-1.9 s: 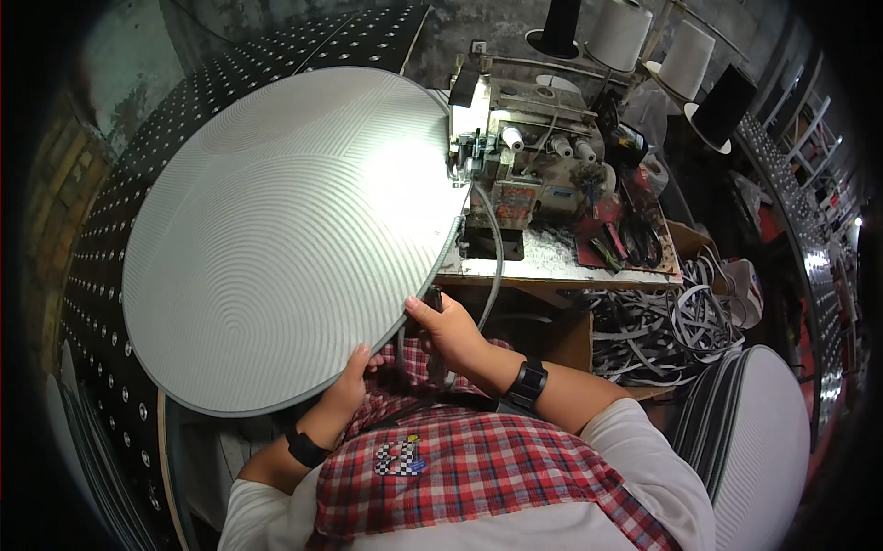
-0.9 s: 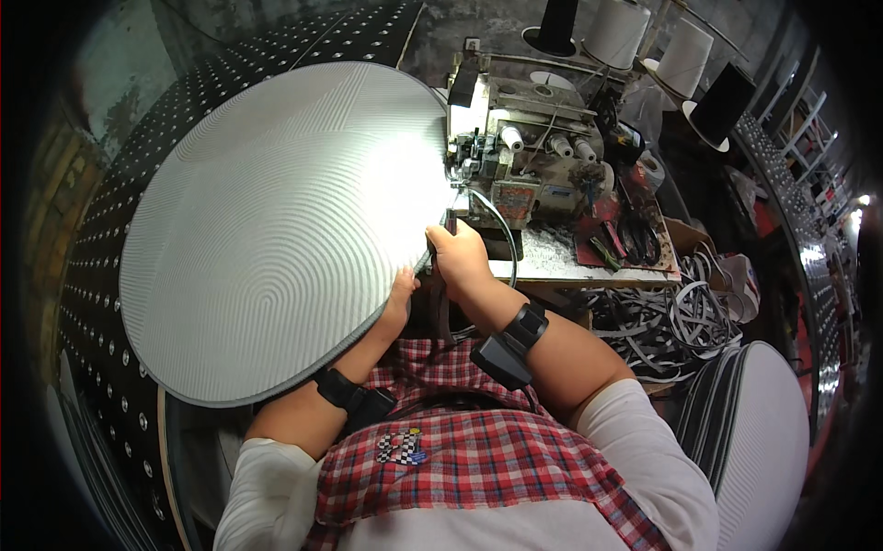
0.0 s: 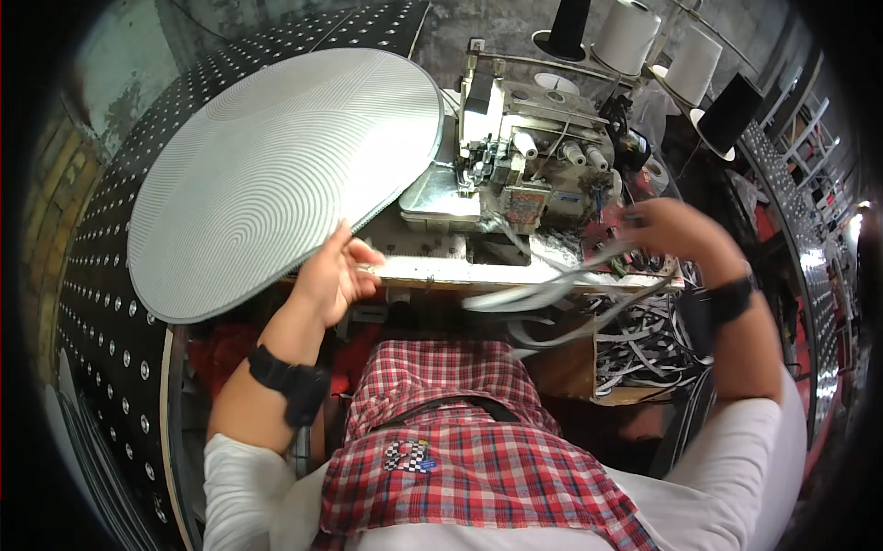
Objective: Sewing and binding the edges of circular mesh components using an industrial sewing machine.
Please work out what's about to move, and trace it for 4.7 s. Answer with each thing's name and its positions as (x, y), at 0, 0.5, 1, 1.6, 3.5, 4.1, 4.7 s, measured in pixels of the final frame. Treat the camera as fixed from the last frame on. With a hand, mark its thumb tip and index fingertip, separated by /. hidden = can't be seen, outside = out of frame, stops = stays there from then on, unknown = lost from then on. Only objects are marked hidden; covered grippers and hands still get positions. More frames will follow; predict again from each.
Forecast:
round grey ribbed mat: (283, 176) (270, 170) (287, 170) (291, 169) hidden (766, 503) (765, 497)
round grey ribbed mat: hidden hidden hidden hidden hidden (147, 246) (260, 223)
small purple lighter: (631, 220) (628, 224) (438, 170) (442, 167) hidden hidden (572, 307)
left hand: (350, 225)/(368, 242) (419, 155)/(425, 146) stops
right hand: (636, 236)/(642, 233) (630, 236)/(636, 225) (456, 150)/(434, 178) (451, 154)/(438, 170) unknown

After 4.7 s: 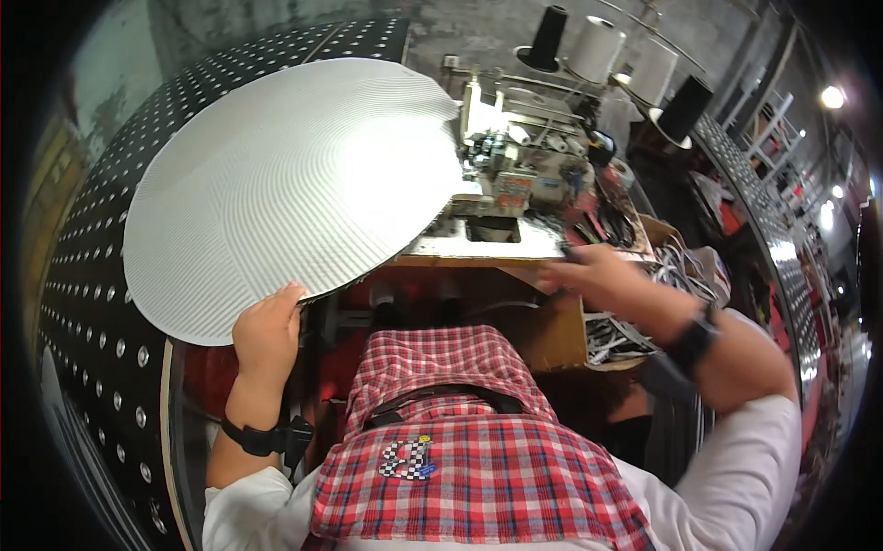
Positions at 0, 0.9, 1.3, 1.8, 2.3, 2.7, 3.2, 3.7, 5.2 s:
round grey ribbed mat: (770, 401) (752, 302) stops
round grey ribbed mat: (290, 193) (303, 243) (306, 237) (311, 231) (311, 225) (287, 234) (278, 242) (316, 219) (309, 222)
grey trimmed edge strip: hidden hidden hidden hidden (497, 206) (497, 206) (497, 206) (497, 206) (504, 280)
small purple lighter: (568, 255) (484, 213) (481, 215) (476, 232) (471, 252) (468, 256) (491, 250) (474, 255) (504, 306)
left hand: (295, 307)/(297, 290) (164, 412)/(180, 424) (156, 406)/(169, 400) (184, 403)/(193, 394) (258, 401)/(268, 388) (244, 405)/(247, 383) (281, 382)/(281, 368) (242, 400)/(249, 378) (287, 397)/(296, 383)
right hand: (548, 266)/(550, 278) (461, 208)/(439, 206) (460, 212)/(453, 218) (453, 231)/(450, 242) (447, 255)/(446, 271) (447, 259)/(445, 265) (471, 251)/(471, 256) (455, 258)/(455, 270) (492, 306)/(492, 315)

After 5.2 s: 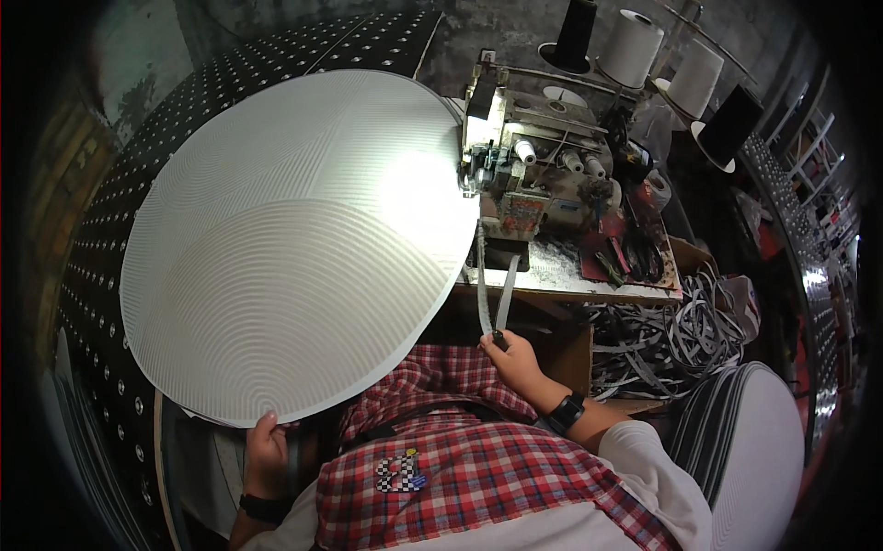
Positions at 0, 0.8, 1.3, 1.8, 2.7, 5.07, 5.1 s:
grey trimmed edge strip: (490, 320) (484, 374) (464, 370) (461, 366) (483, 309) (447, 368) (444, 371)
small purple lighter: (499, 339) (498, 393) (497, 393) (506, 390) hidden (463, 366) (461, 366)
left hand: (266, 411)/(277, 397) (253, 404)/(256, 385) (260, 424)/(252, 402) (260, 417)/(256, 395) (267, 417)/(266, 396) (241, 390)/(248, 375) (248, 390)/(254, 375)
right hand: (485, 339)/(486, 346) (489, 404)/(503, 403) (487, 403)/(503, 404) (503, 404)/(509, 394) (515, 301)/(512, 292) (467, 384)/(458, 361) (463, 388)/(453, 364)

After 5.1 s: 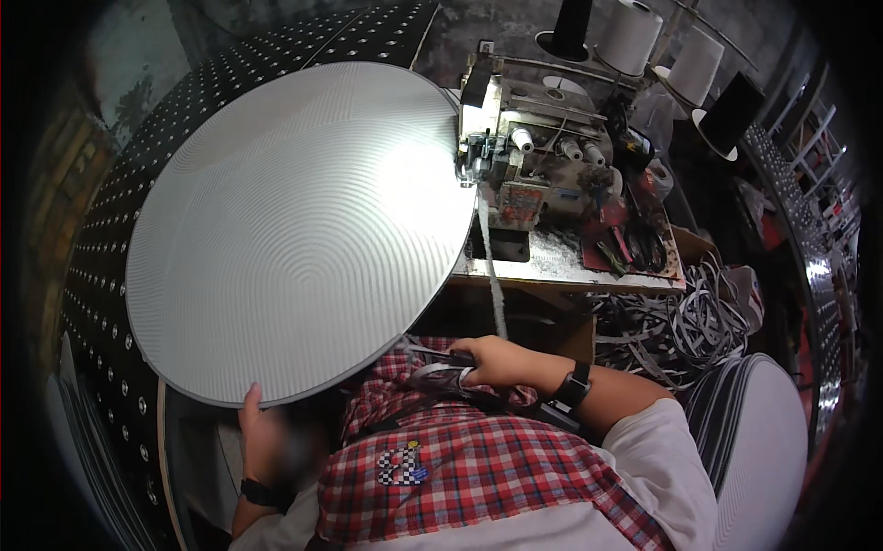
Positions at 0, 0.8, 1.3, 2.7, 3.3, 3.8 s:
round grey ribbed mat: (299, 230) (297, 230) (297, 223) (299, 155) (287, 155) (291, 155)
grey trimmed edge strip: (444, 364) (409, 365) (417, 304) (746, 270) hidden hidden
small purple lighter: (462, 358) (434, 290) (458, 239) (777, 259) (440, 187) (431, 167)
left hand: (249, 387)/(255, 372) (357, 339)/(377, 346) (395, 297)/(400, 297) (385, 219)/(395, 205) (413, 148)/(410, 149) (411, 152)/(412, 147)
right hand: (464, 381)/(454, 356) (405, 296)/(404, 292) (433, 242)/(433, 245) (765, 264)/(780, 255) (451, 162)/(428, 196) (436, 158)/(425, 168)

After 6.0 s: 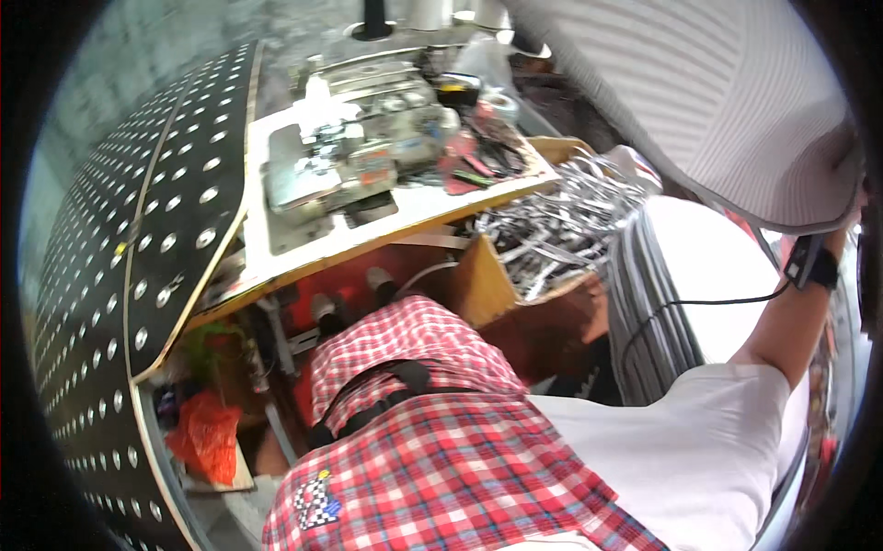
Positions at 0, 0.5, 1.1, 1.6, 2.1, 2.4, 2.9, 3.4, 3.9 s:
round grey ribbed mat: (717, 103) (736, 288) (710, 263) stops
round grey ribbed mat: hidden (109, 319) (178, 236) (174, 254) (202, 284) (204, 282) (207, 276) stops
small purple lighter: hidden (819, 353) (653, 172) (299, 213) (349, 207) (349, 198) (349, 227) (352, 241) (353, 242)

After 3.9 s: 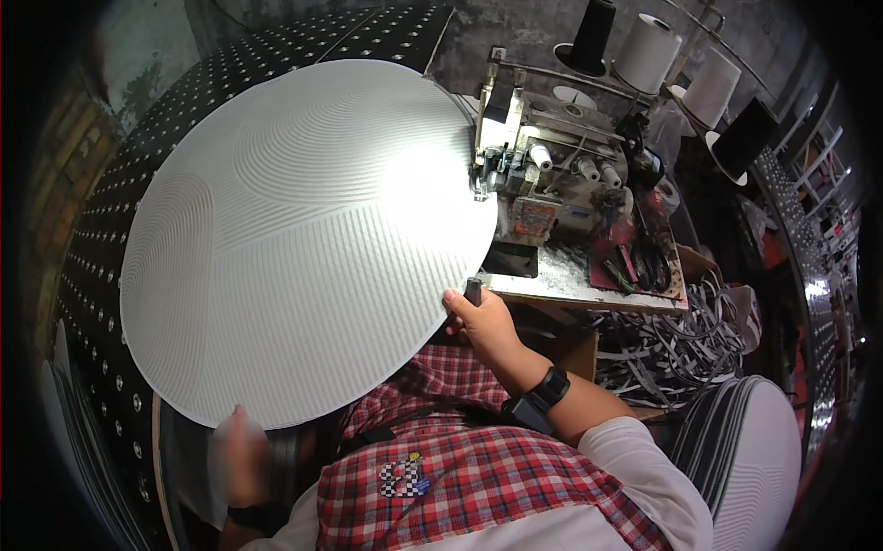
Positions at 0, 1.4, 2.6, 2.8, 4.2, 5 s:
grey trimmed edge strip: hidden (500, 285) (460, 346) (445, 340) (487, 302) (466, 378)
small purple lighter: (473, 291) (518, 310) (493, 394) (492, 394) hidden (488, 385)
left hand: (235, 408)/(242, 391) (261, 423)/(260, 405) (253, 401)/(258, 383) (245, 399)/(251, 379) (247, 410)/(255, 389) (250, 412)/(258, 390)
right hand: (449, 294)/(447, 303) (499, 307)/(515, 314) (487, 403)/(492, 395) (487, 404)/(492, 395) (506, 302)/(504, 297) (485, 396)/(488, 379)

